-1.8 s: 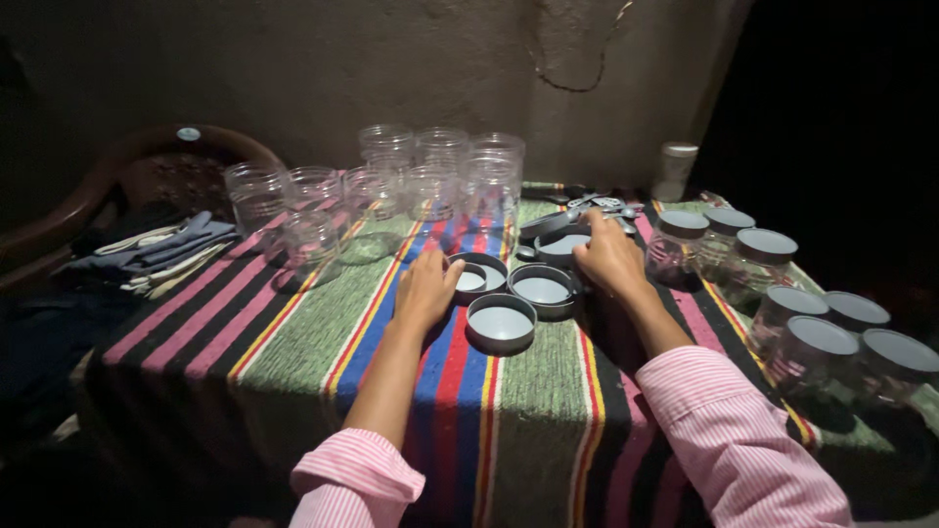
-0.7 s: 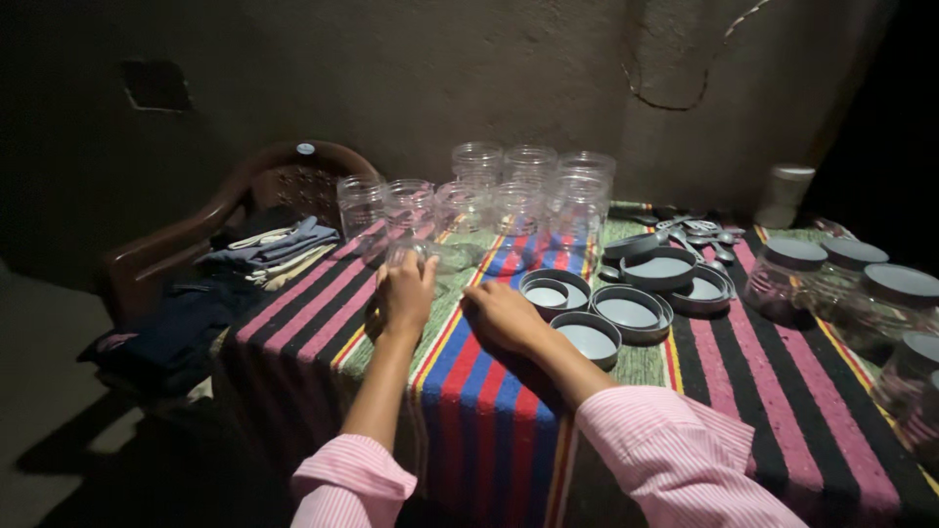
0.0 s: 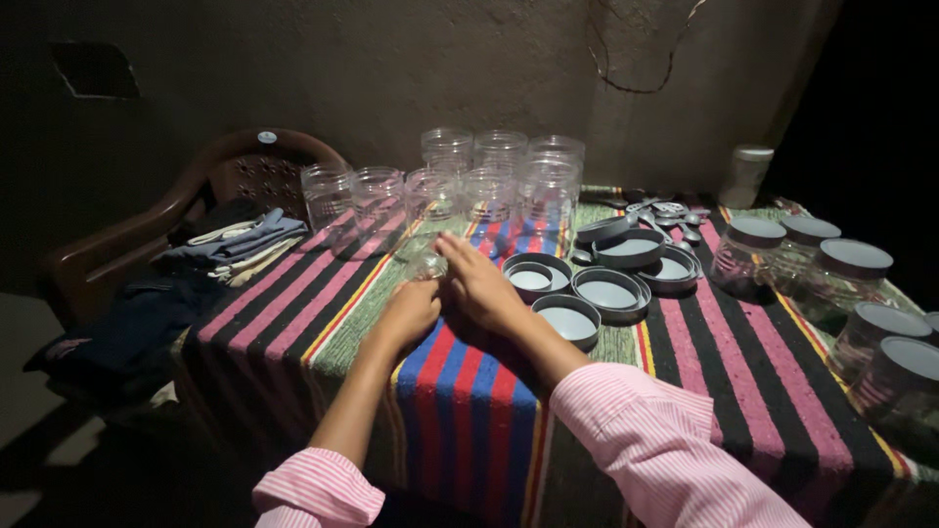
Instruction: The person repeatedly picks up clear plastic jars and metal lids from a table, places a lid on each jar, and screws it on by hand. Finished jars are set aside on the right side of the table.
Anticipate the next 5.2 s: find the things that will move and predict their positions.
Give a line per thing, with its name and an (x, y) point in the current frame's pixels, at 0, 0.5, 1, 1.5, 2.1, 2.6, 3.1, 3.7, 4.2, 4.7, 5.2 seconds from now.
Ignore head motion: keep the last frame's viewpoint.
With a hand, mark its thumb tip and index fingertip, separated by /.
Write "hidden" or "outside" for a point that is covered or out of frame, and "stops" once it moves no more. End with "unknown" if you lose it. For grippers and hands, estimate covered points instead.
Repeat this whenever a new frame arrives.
small clear plastic jar: (425, 267) (429, 289) (452, 270) (433, 287) (451, 273) (451, 272) hidden hidden (449, 275) (443, 266) (442, 269)
dark red cloth: hidden hidden hidden hidden hidden hidden (498, 269) (496, 271) (490, 264) (489, 275) (477, 294)
left hand: (433, 300)/(432, 295) (447, 292)/(449, 280) (457, 287)/(451, 294) (451, 298)/(456, 289) (449, 307)/(451, 298) (450, 297)/(450, 303) (443, 309)/(444, 307) (439, 295)/(444, 290) (450, 303)/(455, 296) (449, 300)/(451, 289) (448, 296)/(451, 285)
right hand: (457, 282)/(438, 242) (427, 298)/(404, 274) (481, 263)/(470, 240) (431, 292)/(415, 265) (489, 257)/(482, 235) (478, 262)/(463, 236) (436, 289)/(424, 256) (433, 293)/(426, 257) (498, 256)/(485, 238) (503, 237)/(505, 223) (462, 317)/(470, 303)

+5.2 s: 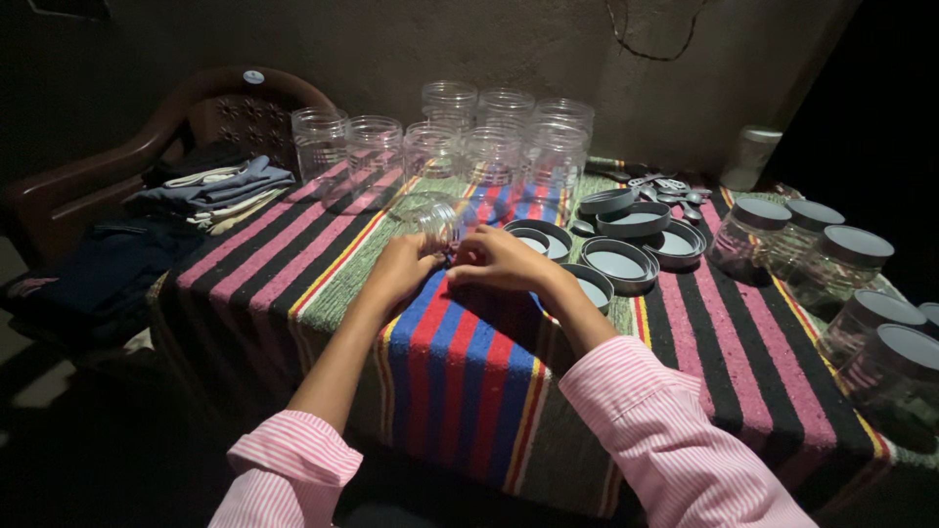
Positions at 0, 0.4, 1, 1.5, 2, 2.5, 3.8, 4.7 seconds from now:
small clear plastic jar: (437, 230) (441, 238) (452, 240) (441, 256) (441, 248) (451, 237) stops
dark red cloth: (472, 258) (501, 204) (457, 211) (428, 215) (435, 212) (463, 214) (468, 219) (477, 212)
left hand: (442, 259)/(446, 247) (446, 238)/(436, 257) (450, 266)/(453, 270) (455, 261)/(462, 260) (445, 268)/(452, 266) (453, 268)/(463, 260) (455, 269)/(454, 268) (454, 266)/(457, 267)
right hand: (456, 281)/(465, 267) (506, 206)/(501, 188) (465, 215)/(451, 192) (435, 248)/(430, 215) (439, 246)/(439, 213) (471, 230)/(462, 205) (480, 229)/(466, 202) (477, 216)/(471, 199)

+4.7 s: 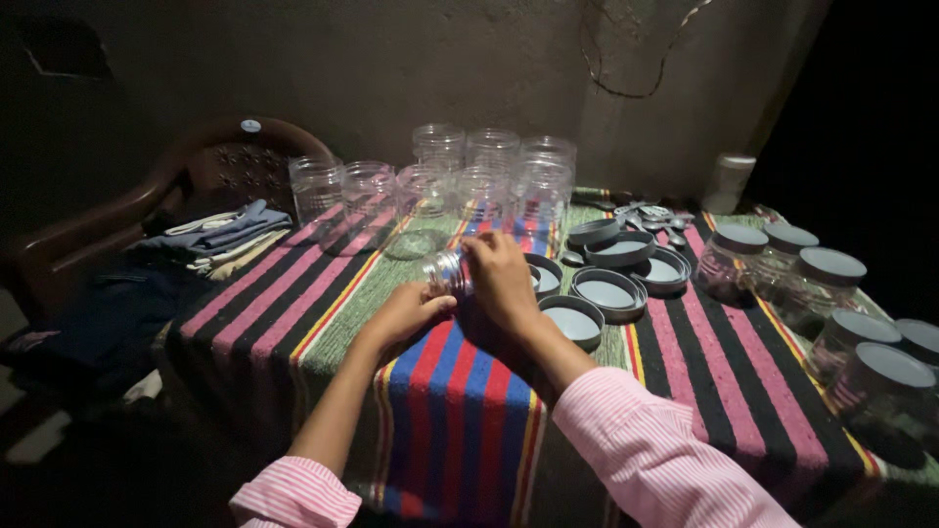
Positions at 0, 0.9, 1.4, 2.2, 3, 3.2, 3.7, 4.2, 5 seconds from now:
small clear plastic jar: (446, 274) (442, 280) (438, 276) (438, 294) (449, 278) (455, 277) (455, 275) (442, 285) (450, 280)
dark red cloth: (469, 252) (447, 250) (449, 250) hidden hidden hidden hidden hidden hidden
left hand: (449, 305)/(452, 305) (447, 302)/(453, 301) (439, 279)/(443, 280) (439, 307)/(449, 297) (448, 312)/(459, 300) (448, 308)/(455, 298) (452, 298)/(456, 291) (439, 309)/(454, 298) (448, 305)/(453, 296)
right hand: (470, 257)/(464, 241) (451, 275)/(443, 253) (457, 276)/(448, 254) (440, 294)/(431, 262) (463, 260)/(459, 247) (480, 261)/(475, 247) (469, 258)/(464, 244) (443, 281)/(444, 255) (456, 254)/(458, 246)

